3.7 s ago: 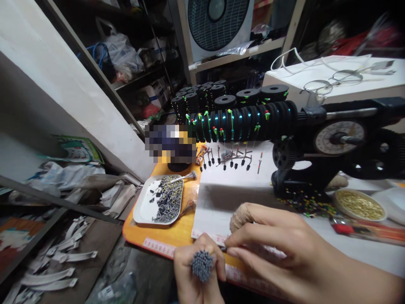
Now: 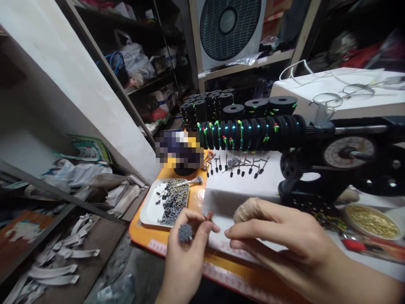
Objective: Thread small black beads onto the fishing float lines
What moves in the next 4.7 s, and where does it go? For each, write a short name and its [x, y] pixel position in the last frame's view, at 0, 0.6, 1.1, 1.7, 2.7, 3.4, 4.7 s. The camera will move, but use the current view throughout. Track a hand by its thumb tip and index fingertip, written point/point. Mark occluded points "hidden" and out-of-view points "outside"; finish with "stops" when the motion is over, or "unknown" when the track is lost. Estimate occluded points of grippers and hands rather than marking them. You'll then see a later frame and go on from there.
bundle of gray-black beads on wires: [185, 233] [201, 269] [192, 239] [181, 244] [182, 254] [187, 255] [215, 235]
bundle of orange beads on wires: [208, 217] [224, 229] [208, 232] [199, 233] [204, 240] [209, 241] [194, 206]
left hand: [205, 216]/[204, 224] [228, 238]/[230, 246] [222, 233]/[224, 239] [210, 235]/[213, 252] [211, 243]/[215, 265] [217, 245]/[219, 263] [229, 237]/[243, 240]
right hand: [240, 235]/[229, 246] [237, 231]/[229, 240] [237, 238]/[236, 250] [237, 226]/[232, 238] [246, 229]/[238, 246] [237, 252]/[225, 256] [236, 226]/[232, 238]

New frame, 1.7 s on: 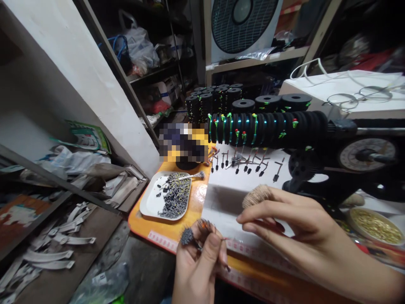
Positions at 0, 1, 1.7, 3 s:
bundle of gray-black beads on wires: [187, 237] [188, 246] [193, 248] [221, 230]
bundle of orange beads on wires: [206, 227] [210, 234] [215, 235] [197, 200]
left hand: [218, 229]/[219, 247] [218, 237]/[221, 259] [226, 241]/[225, 258] [238, 233]/[249, 236]
right hand: [247, 223]/[242, 234] [258, 226]/[251, 243] [247, 248]/[236, 252] [248, 223]/[245, 234]

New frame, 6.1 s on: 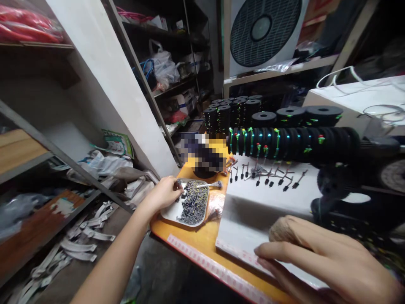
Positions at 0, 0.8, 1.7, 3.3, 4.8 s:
bundle of gray-black beads on wires: hidden [215, 234] [214, 243] [219, 237] [227, 244]
left hand: [186, 187]/[185, 182] [252, 240]/[244, 243] [258, 252]/[245, 257] [241, 237]/[236, 233] [239, 245]/[239, 255]
right hand: [270, 254]/[261, 261] [287, 248]/[278, 262] [283, 250]/[272, 262] [288, 272]/[268, 273] [269, 252]/[261, 265]

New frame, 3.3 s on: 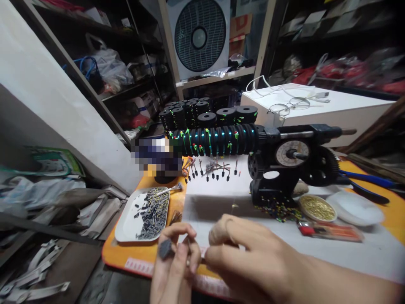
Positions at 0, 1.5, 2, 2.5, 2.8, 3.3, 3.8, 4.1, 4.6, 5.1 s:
bundle of gray-black beads on wires: [166, 249] [177, 252] [180, 253] [183, 255] [98, 280] [156, 228] [167, 252] [179, 264] [178, 249] [161, 260]
bundle of orange beads on wires: [176, 218] [176, 218] [176, 218] [176, 218] [176, 218] [174, 218] [189, 234] [202, 238] [191, 238] [177, 246]
left hand: [185, 241]/[185, 236] [186, 250]/[190, 258] unknown
right hand: [219, 262]/[207, 269] [211, 246]/[206, 261] [211, 247]/[204, 262] [210, 253]/[205, 267] [220, 243]/[215, 259] [219, 241]/[212, 260] [213, 244]/[205, 258] [214, 238]/[206, 251] [216, 242]/[209, 255] [214, 244]/[209, 259]

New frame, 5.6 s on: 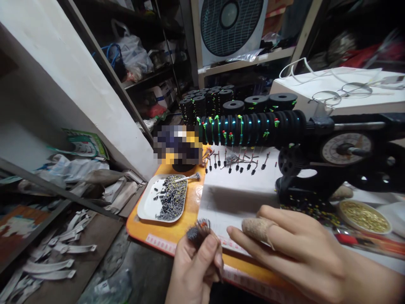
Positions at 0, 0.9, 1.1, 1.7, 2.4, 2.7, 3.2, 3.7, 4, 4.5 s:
bundle of gray-black beads on wires: [194, 235] [179, 222] [192, 231] [227, 242] [199, 228] [200, 225] [203, 224] [204, 223] [206, 224] [183, 232]
bundle of orange beads on wires: [204, 225] [194, 218] [193, 220] [190, 225] stops
left hand: [216, 235]/[219, 256] [185, 224]/[185, 207] [198, 230]/[212, 230] [235, 239]/[231, 231] [213, 234]/[216, 242] [213, 233]/[218, 241] [215, 233]/[220, 248] [213, 233]/[219, 244] [217, 233]/[223, 242] [199, 231]/[208, 241]
right hand: [257, 247]/[233, 238] [250, 225]/[252, 242] [241, 229]/[236, 244] [243, 230]/[239, 246] [238, 237]/[232, 247] [244, 233]/[233, 240] [253, 253]/[241, 243] [246, 253]/[241, 243] [251, 244]/[241, 243] [250, 239]/[245, 255]

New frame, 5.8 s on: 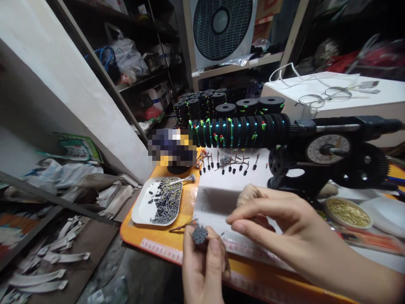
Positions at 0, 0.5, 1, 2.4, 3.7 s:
right hand: [233, 219]/[230, 235] [232, 223]/[231, 239] [230, 237]/[222, 241] [233, 234]/[229, 244] [259, 215]/[253, 228]

